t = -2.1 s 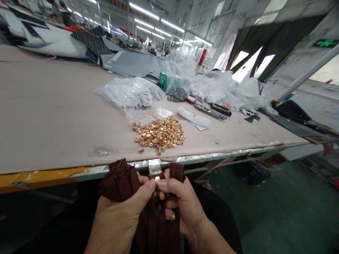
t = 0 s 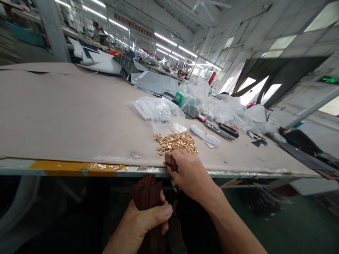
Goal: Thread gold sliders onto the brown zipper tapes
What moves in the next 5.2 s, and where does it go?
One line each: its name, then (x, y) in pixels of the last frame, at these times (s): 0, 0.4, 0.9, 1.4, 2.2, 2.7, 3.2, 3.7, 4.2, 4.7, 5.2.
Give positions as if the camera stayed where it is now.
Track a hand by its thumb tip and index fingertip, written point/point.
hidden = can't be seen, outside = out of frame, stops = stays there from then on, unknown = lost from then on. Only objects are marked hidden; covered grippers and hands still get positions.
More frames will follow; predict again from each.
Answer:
large bundle of brown zipper tapes: (147, 195) (149, 197) (157, 202) (163, 201) (153, 196) (150, 185) (153, 182) stops
small bundle of brown zippers with sliders: (172, 163) (194, 198) (191, 181) (206, 198) (201, 208) (197, 190) stops
brown zipper tape: hidden hidden hidden (182, 211) (181, 225) (180, 223) (179, 219) (180, 216) (180, 214) (180, 215) (180, 216)
gold slider: (171, 175) (176, 189) (173, 181) (178, 185) stops
left hand: (174, 203)/(164, 200) (173, 204)/(166, 202) (184, 217)/(175, 211) (191, 216)/(179, 208) (181, 202)/(165, 197) (177, 193)/(165, 189) (179, 189)/(171, 187) (181, 187)/(168, 184) (185, 186)/(173, 187) (184, 186)/(172, 185) (183, 188)/(167, 184)
right hand: (171, 166)/(171, 167) (175, 196)/(177, 197) (175, 183)/(177, 186) (184, 204)/(185, 206) (179, 207)/(185, 213) (184, 193)/(188, 202) (181, 189)/(183, 202) (181, 185)/(181, 196) (183, 185)/(182, 198) (182, 185)/(181, 199) (181, 189)/(182, 199)

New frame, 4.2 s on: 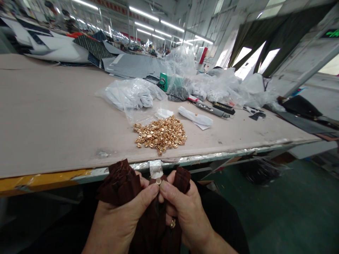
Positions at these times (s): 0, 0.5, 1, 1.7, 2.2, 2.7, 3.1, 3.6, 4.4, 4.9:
large bundle of brown zipper tapes: (121, 184) (121, 184) (117, 186) (118, 186) (120, 186) (119, 187) (122, 188) (130, 198) (123, 194) (127, 197)
small bundle of brown zippers with sliders: (182, 180) (181, 180) (183, 181) (182, 181) (182, 178) (177, 170) (167, 147) (187, 153) (166, 154) (184, 194)
brown zipper tape: (158, 219) (158, 220) (158, 222) (158, 221) (159, 217) (161, 214) (160, 207) hidden hidden hidden
gold slider: hidden hidden hidden hidden hidden hidden hidden hidden (158, 152) (158, 199)
left hand: (163, 182)/(150, 186) (162, 183)/(148, 184) (160, 186)/(142, 184) (159, 186)/(141, 183) (159, 181)/(147, 185) (155, 182)/(145, 185) (157, 184)/(149, 187) (165, 204)/(156, 211) (155, 193)/(145, 197) (157, 197)/(151, 199)
right hand: (161, 182)/(165, 196) (161, 181)/(164, 196) (161, 186)/(166, 196) (161, 186)/(166, 196) (160, 181)/(165, 192) (157, 174)/(165, 185) (153, 145)/(159, 154) (159, 162)/(166, 160) (164, 154)/(164, 160) (156, 201)/(157, 210)

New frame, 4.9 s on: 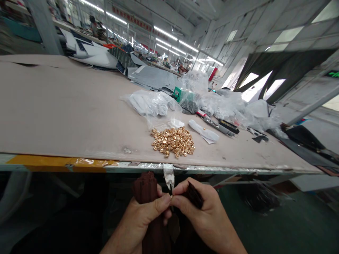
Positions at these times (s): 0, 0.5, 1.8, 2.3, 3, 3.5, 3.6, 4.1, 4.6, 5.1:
large bundle of brown zipper tapes: (146, 190) (144, 188) (145, 189) (145, 187) (148, 181) (148, 179) (147, 178) (146, 180) (147, 186) (147, 191)
small bundle of brown zippers with sliders: (194, 195) (187, 208) (195, 233) (200, 191) (190, 183) (190, 182) (190, 182) (185, 173) (184, 158) (180, 158)
brown zipper tape: hidden hidden (170, 230) (175, 225) (172, 220) (172, 214) (172, 215) (172, 213) (174, 211) hidden
gold slider: (172, 196) (169, 186) (172, 182) (172, 182) (172, 182) (172, 182) (172, 181) (172, 183) hidden hidden
left hand: (171, 194)/(164, 196) (169, 190)/(162, 190) (170, 193)/(165, 202) (169, 192)/(168, 204) (175, 191)/(170, 199) (175, 186)/(167, 192) (174, 184)/(166, 193) (169, 182)/(165, 193) (172, 189)/(165, 192) (173, 197)/(166, 204)
right hand: (171, 197)/(170, 205) (176, 194)/(167, 183) (179, 214)/(173, 214) (182, 191)/(178, 202) (174, 189)/(176, 196) (174, 183)/(175, 193) (175, 181)/(175, 192) (173, 168)/(177, 178) (168, 154)/(171, 164) (166, 158)/(169, 159)

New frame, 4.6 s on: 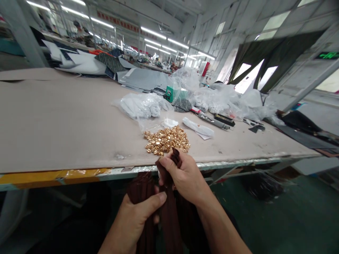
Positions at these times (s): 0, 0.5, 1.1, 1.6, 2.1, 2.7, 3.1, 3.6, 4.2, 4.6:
large bundle of brown zipper tapes: (141, 190) (143, 194) (136, 194) (139, 196) (144, 201) (136, 199) (137, 196) (137, 191) (142, 184) (144, 181)
small bundle of brown zippers with sliders: (176, 158) (174, 158) (183, 183) (180, 193) (186, 197) (192, 194) (188, 225) (192, 190) (186, 184) (184, 182)
brown zipper tape: hidden hidden hidden hidden hidden (168, 222) (163, 228) (168, 227) (167, 223) (167, 219)
gold slider: hidden (160, 155) (164, 183) (162, 186) (166, 183) stops
left hand: (167, 190)/(161, 194) (169, 197)/(163, 205) (162, 198)/(157, 201) (165, 206)/(159, 206) (173, 212)/(163, 210) (167, 197)/(159, 194) (163, 196)/(159, 205) (160, 194)/(158, 207) (165, 193)/(163, 202) (169, 190)/(164, 198)
right hand: (160, 156)/(164, 165) (160, 159)/(163, 160) (162, 182)/(166, 186) (159, 191)/(164, 195) (154, 212)/(164, 199) (171, 195)/(172, 200) (173, 215)/(164, 213) (174, 193)/(171, 204) (171, 191)/(177, 195) (168, 190)/(173, 200)

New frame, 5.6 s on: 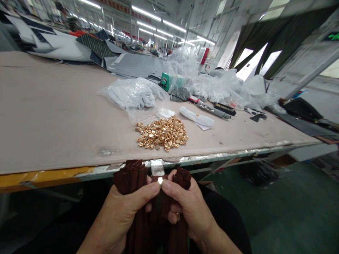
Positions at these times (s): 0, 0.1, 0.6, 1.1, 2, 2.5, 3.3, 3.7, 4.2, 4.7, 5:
large bundle of brown zipper tapes: (130, 179) (129, 180) (129, 182) (139, 198) (130, 193) (134, 201) (131, 201) (126, 198) (129, 197) (130, 185) (131, 183)
small bundle of brown zippers with sliders: (182, 179) (184, 177) (168, 152) (187, 163) (185, 213) (182, 182) (188, 193) (185, 225) (185, 206) (183, 181) (181, 180)
brown zipper tape: hidden hidden hidden hidden hidden hidden (159, 228) (156, 233) (161, 235) (161, 227) (160, 225)
gold slider: hidden hidden hidden hidden (157, 192) (155, 180) (160, 180) stops
left hand: (162, 183)/(151, 196) (161, 183)/(150, 197) (157, 184)/(151, 190) (169, 207)/(161, 214) (157, 199)/(153, 207) (163, 209)/(155, 211) (165, 200)/(158, 190) (157, 199)/(152, 205) (158, 198)/(148, 214) (158, 191)/(152, 206) (162, 189)/(159, 197)
right hand: (164, 179)/(167, 190) (163, 176)/(167, 187) (159, 150)/(164, 159) (159, 171)/(169, 167) (160, 196)/(158, 203) (158, 181)/(163, 188) (162, 196)/(168, 204) (168, 211)/(157, 210) (156, 210)/(165, 211) (166, 189)/(173, 192) (163, 187)/(169, 194)

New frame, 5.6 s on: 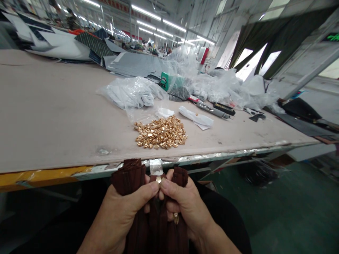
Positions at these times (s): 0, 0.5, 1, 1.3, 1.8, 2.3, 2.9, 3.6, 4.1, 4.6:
large bundle of brown zipper tapes: (129, 179) (127, 181) (125, 182) (128, 181) (127, 181) (124, 183) (140, 200) (121, 192) (130, 193) (130, 192)
small bundle of brown zippers with sliders: (180, 177) (180, 180) (181, 180) (181, 178) (181, 172) (169, 157) (172, 166) (170, 154) (182, 196) (178, 195)
brown zipper tape: (158, 217) (158, 220) (158, 222) (159, 219) (160, 213) (159, 207) hidden hidden hidden hidden
gold slider: hidden hidden hidden hidden hidden hidden hidden hidden (157, 193) (154, 185)
left hand: (162, 183)/(152, 191) (157, 187)/(148, 200) (157, 189)/(148, 199) (159, 187)/(150, 197) (157, 181)/(151, 195) (155, 182)/(148, 197) (167, 208)/(161, 211) (147, 186)/(149, 197) (157, 193)/(155, 197) (157, 194)/(154, 195)
right hand: (162, 179)/(166, 190) (160, 185)/(167, 192) (161, 184)/(168, 190) (160, 184)/(166, 190) (161, 172)/(167, 183) (160, 153)/(164, 163) (146, 174)/(159, 173) (156, 155)/(160, 163) (158, 193)/(158, 197) (160, 187)/(152, 181)

